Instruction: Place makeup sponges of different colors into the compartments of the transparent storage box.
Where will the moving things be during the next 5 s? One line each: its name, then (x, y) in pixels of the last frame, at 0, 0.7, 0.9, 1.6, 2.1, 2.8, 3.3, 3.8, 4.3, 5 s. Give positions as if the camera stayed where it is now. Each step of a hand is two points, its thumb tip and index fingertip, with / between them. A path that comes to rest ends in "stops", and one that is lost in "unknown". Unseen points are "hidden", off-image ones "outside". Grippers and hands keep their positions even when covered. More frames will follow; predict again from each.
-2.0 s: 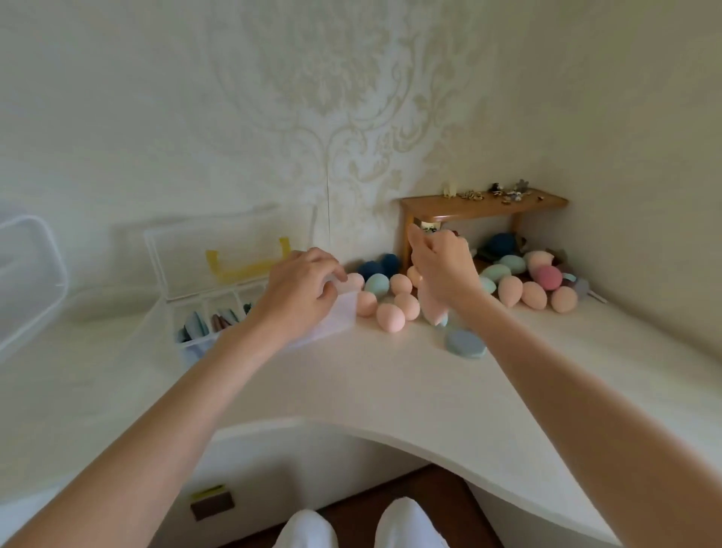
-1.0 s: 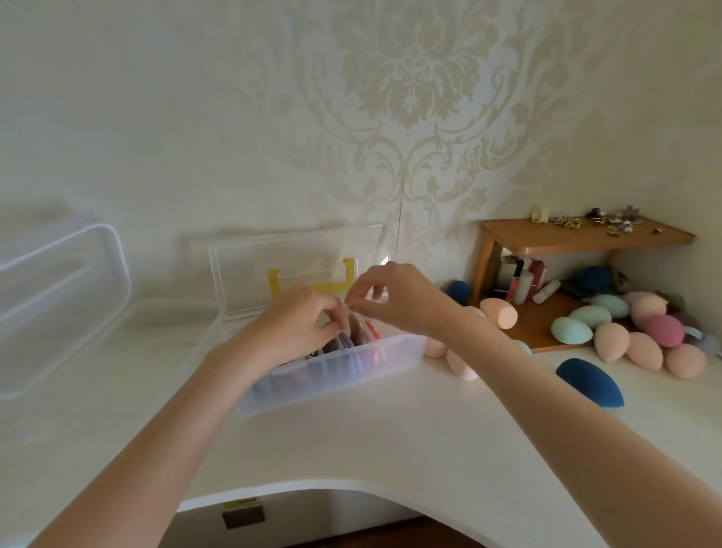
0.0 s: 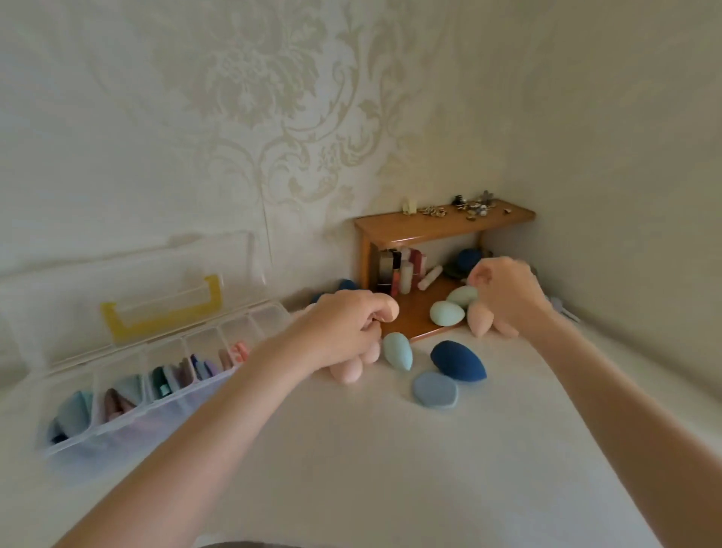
mauve puff with teal ribbon: hidden (534, 246) (420, 256) hidden hidden (256, 341) stops
olive-brown flat puff: hidden (490, 256) (490, 256) (490, 256) (490, 256) (490, 256) (468, 266) (442, 278) (410, 293) (262, 314)
mustard teardrop flat puff: hidden hidden hidden hidden hidden hidden hidden hidden (434, 317) (386, 356)
left hand: (379, 316)/(395, 310) (418, 320)/(431, 317) (356, 318)/(371, 317) (222, 352)/(249, 353) (239, 331)/(259, 331) (451, 314)/(461, 308) (440, 308)/(451, 308) (408, 306)/(420, 307) (355, 322)/(371, 323) (233, 347)/(265, 325)
right hand: (480, 271)/(467, 279) (546, 249)/(544, 234) (426, 254)/(434, 233) (254, 325)/(252, 330) (270, 317)/(244, 297) (531, 288)/(521, 293) (495, 260)/(494, 244) (492, 259)/(491, 257) (418, 293)/(417, 283) (268, 307)/(270, 286)

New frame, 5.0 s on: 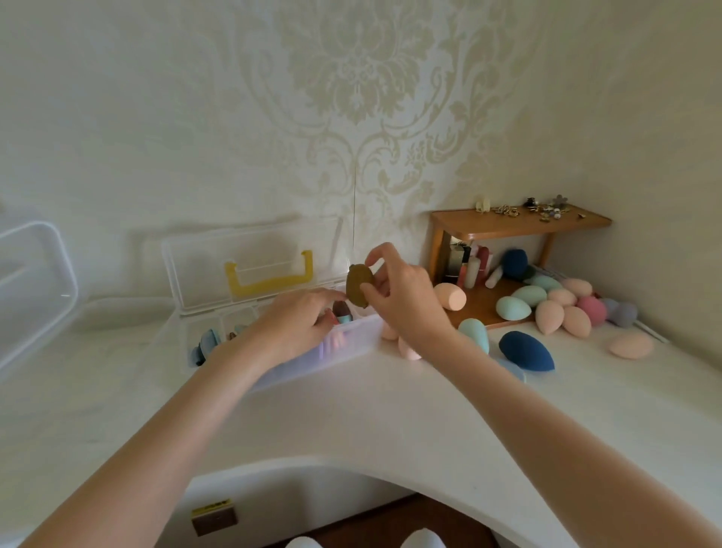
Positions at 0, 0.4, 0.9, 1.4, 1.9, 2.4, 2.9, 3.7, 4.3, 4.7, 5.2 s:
olive-brown flat puff: (359, 285) (343, 299) (342, 304) (342, 308) stops
mustard teardrop flat puff: (472, 330) (442, 349) (442, 349) (442, 349) (442, 349) (442, 349) (443, 372) (391, 331) (363, 309) stops
dark green flat puff: (527, 267) (527, 267) (527, 267) (527, 267) (527, 267) (527, 267) (527, 267) (527, 267) (527, 267) (522, 273) (506, 266)
left hand: (328, 311)/(353, 297) (326, 310)/(345, 311) (331, 309)/(341, 312) (322, 308)/(337, 310) (319, 308)/(350, 293) (332, 311)/(355, 290) (336, 311)/(354, 289) (360, 296)/(375, 271) (484, 290)/(497, 271) (481, 295)/(493, 277) (450, 286)/(463, 271)
right hand: (364, 279)/(366, 261) (340, 293)/(345, 285) (332, 309)/(339, 298) (337, 316)/(343, 320) (354, 293)/(340, 292) (439, 344)/(433, 333) (431, 361)/(422, 343) (376, 276)/(371, 284) (543, 268)/(533, 260) (527, 273)/(520, 270) (506, 254)/(498, 256)

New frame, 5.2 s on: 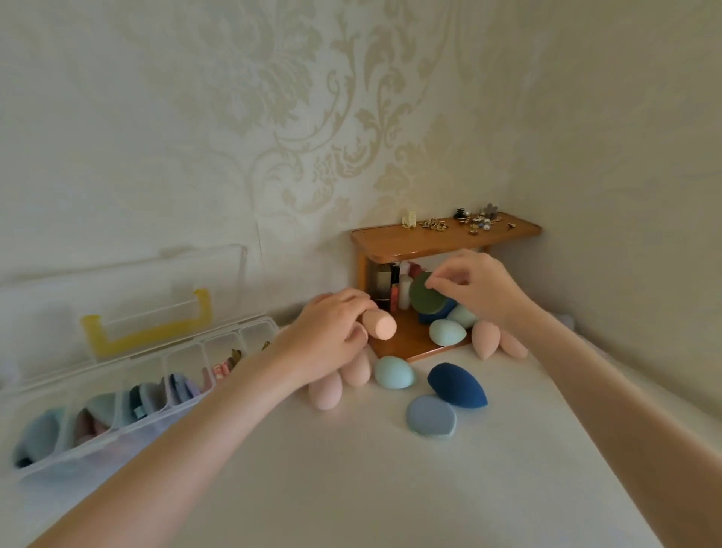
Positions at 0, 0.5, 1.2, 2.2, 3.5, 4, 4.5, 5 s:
dark green flat puff: (426, 293) (272, 329) (276, 331) hidden (260, 360) stops
small grey flat puff: hidden hidden hidden hidden (293, 317) (282, 333) (279, 343) (276, 351)
left hand: (367, 320)/(383, 300) (236, 352)/(283, 340) (242, 353)/(284, 343) (341, 302)/(357, 300) (243, 351)/(285, 336) (251, 347)/(268, 344) (286, 323)/(303, 321) (387, 331)/(401, 326)
right hand: (430, 276)/(423, 278) (275, 320)/(273, 302) (288, 335)/(288, 321) (470, 274)/(461, 271) (295, 307)/(295, 295) (275, 346)/(272, 334) (343, 292)/(334, 295) (489, 341)/(486, 327)

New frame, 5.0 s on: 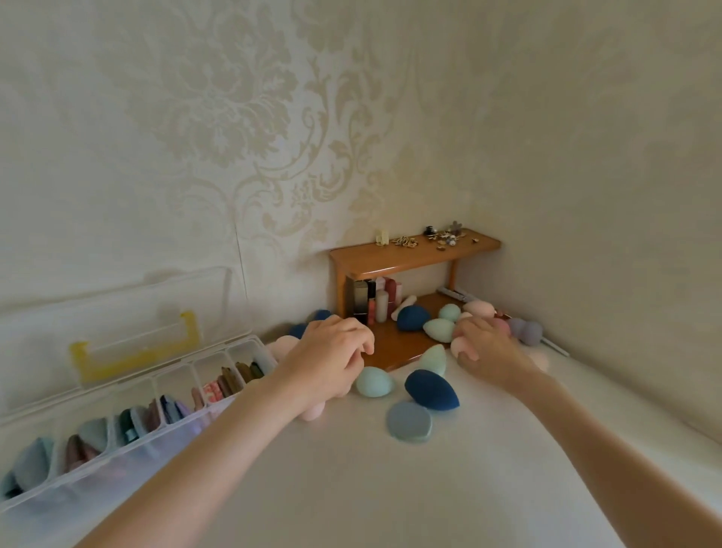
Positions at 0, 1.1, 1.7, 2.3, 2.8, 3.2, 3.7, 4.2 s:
blue-grey round flat puff: (408, 421) hidden (533, 478) (535, 510) (521, 516) (451, 438) (455, 396) (255, 360)
mint egg-shaped sponge: (375, 382) hidden hidden (492, 498) (448, 437) (410, 409) stops
left hand: (365, 342)/(378, 337) (217, 414)/(212, 408) (203, 413)/(215, 388) (505, 539)/(497, 463) (464, 453)/(453, 410) (406, 419)/(412, 377) (393, 415)/(403, 376) (207, 380)/(242, 355)
right hand: (460, 347)/(457, 334) (288, 366)/(295, 344) (293, 363)/(290, 330) (454, 370)/(457, 394) (468, 454)/(471, 431) (441, 422)/(430, 404) (452, 367)/(450, 355) (276, 338)/(294, 321)

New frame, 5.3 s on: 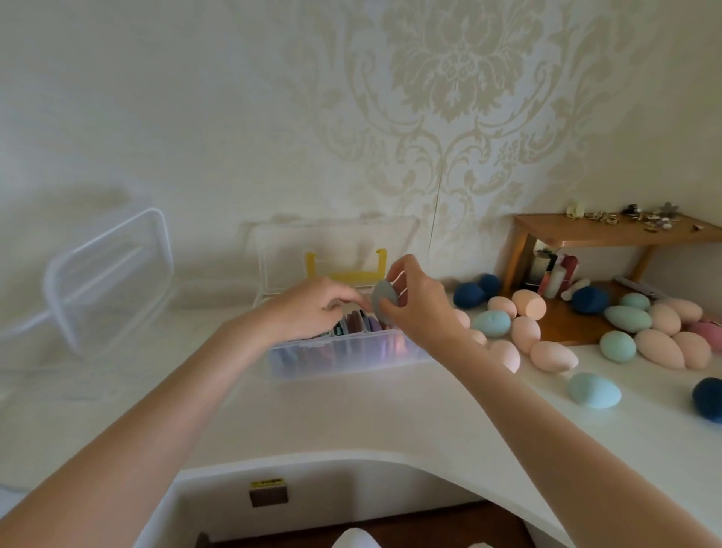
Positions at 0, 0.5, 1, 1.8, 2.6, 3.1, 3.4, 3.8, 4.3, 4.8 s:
clear compartment box with yellow handle: (344, 325) (344, 325) (344, 325) (344, 325) (344, 325) (351, 323) (353, 321) (358, 324) (362, 332) (346, 299)
blue-grey round flat puff: (385, 301) (383, 295) (379, 303) (375, 303) (372, 311) (373, 315) (373, 315) (373, 315) hidden hidden
left hand: (334, 310)/(374, 313) (355, 309)/(378, 326) (355, 304)/(374, 317) (347, 306)/(368, 317) (352, 306)/(372, 309) (343, 258)/(359, 256) (320, 243)/(329, 215) (336, 265)/(350, 247) (317, 334)/(330, 320) (303, 299)/(312, 282)
right hand: (381, 295)/(390, 274) (372, 299)/(379, 282) (368, 312)/(375, 299) (373, 311)/(380, 314) (365, 312)/(378, 310) (368, 298)/(366, 303) (403, 228)/(386, 202) (407, 268)/(400, 245) (403, 328)/(396, 305) (387, 290)/(376, 270)

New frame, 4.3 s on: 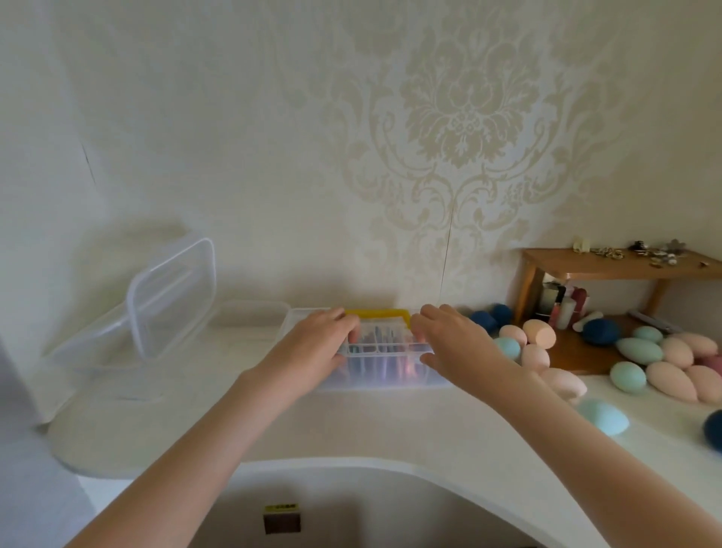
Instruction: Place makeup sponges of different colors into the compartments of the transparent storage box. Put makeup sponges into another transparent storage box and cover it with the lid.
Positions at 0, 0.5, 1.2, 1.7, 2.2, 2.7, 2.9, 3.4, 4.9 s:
clear compartment box with yellow handle: (378, 350) (364, 321) (372, 324) (277, 326) stops
clear box with white-rimmed lid: (226, 350) (226, 350) (226, 271) (323, 276) (448, 332) (443, 356) (448, 360) stops
pair of peach egg-shaped sponges: (537, 345) (537, 345) (537, 345) (537, 345) (526, 330) (534, 323) (539, 304) (422, 348) (410, 352)
left hand: (338, 351)/(350, 339) (326, 319)/(335, 304) (297, 282)/(294, 284) (344, 294)/(344, 298) (448, 353)/(442, 359) (435, 379)/(427, 380) (451, 386)/(440, 360) (404, 339)/(412, 326) (404, 337)/(425, 326)
right hand: (415, 349)/(409, 327) (402, 314)/(393, 295) (435, 315)/(426, 307) (418, 329)/(402, 305) (513, 351)/(518, 323) (515, 342)/(519, 313) (526, 310)/(520, 294) (422, 357)/(400, 329) (491, 317)/(478, 314)

